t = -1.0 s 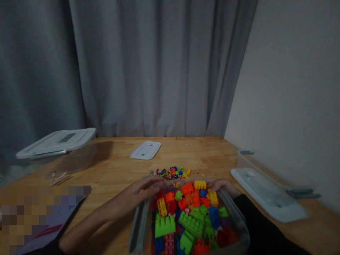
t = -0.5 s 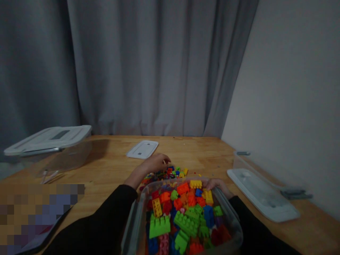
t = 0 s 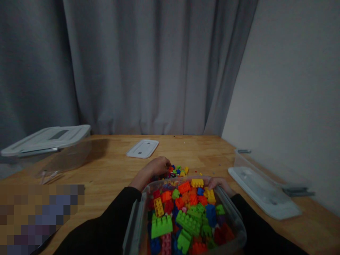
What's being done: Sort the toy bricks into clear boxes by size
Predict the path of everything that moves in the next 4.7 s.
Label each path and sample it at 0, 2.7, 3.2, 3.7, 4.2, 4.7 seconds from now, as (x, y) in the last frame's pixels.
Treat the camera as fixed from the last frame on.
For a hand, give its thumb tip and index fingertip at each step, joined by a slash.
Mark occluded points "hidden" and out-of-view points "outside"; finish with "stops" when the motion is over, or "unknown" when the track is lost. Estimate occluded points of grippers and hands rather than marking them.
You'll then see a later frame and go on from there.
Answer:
orange toy brick: hidden (177, 230) (174, 249) stops
left hand: (167, 172)/(170, 172) (176, 239)/(179, 224) (186, 185)/(188, 183) (173, 155)/(175, 154) (168, 168)/(168, 167) (168, 169)/(168, 168)

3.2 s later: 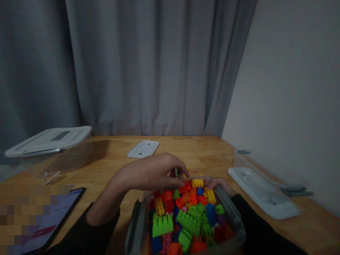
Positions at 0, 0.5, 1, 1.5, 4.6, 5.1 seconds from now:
blue toy brick: (171, 168) (171, 168) (171, 168) (171, 168) (204, 243) (204, 243)
left hand: (186, 185)/(188, 183) (173, 156)/(175, 155) (169, 168)/(168, 168) (169, 169)/(168, 169) (182, 161)/(182, 163) (173, 168)/(172, 167)

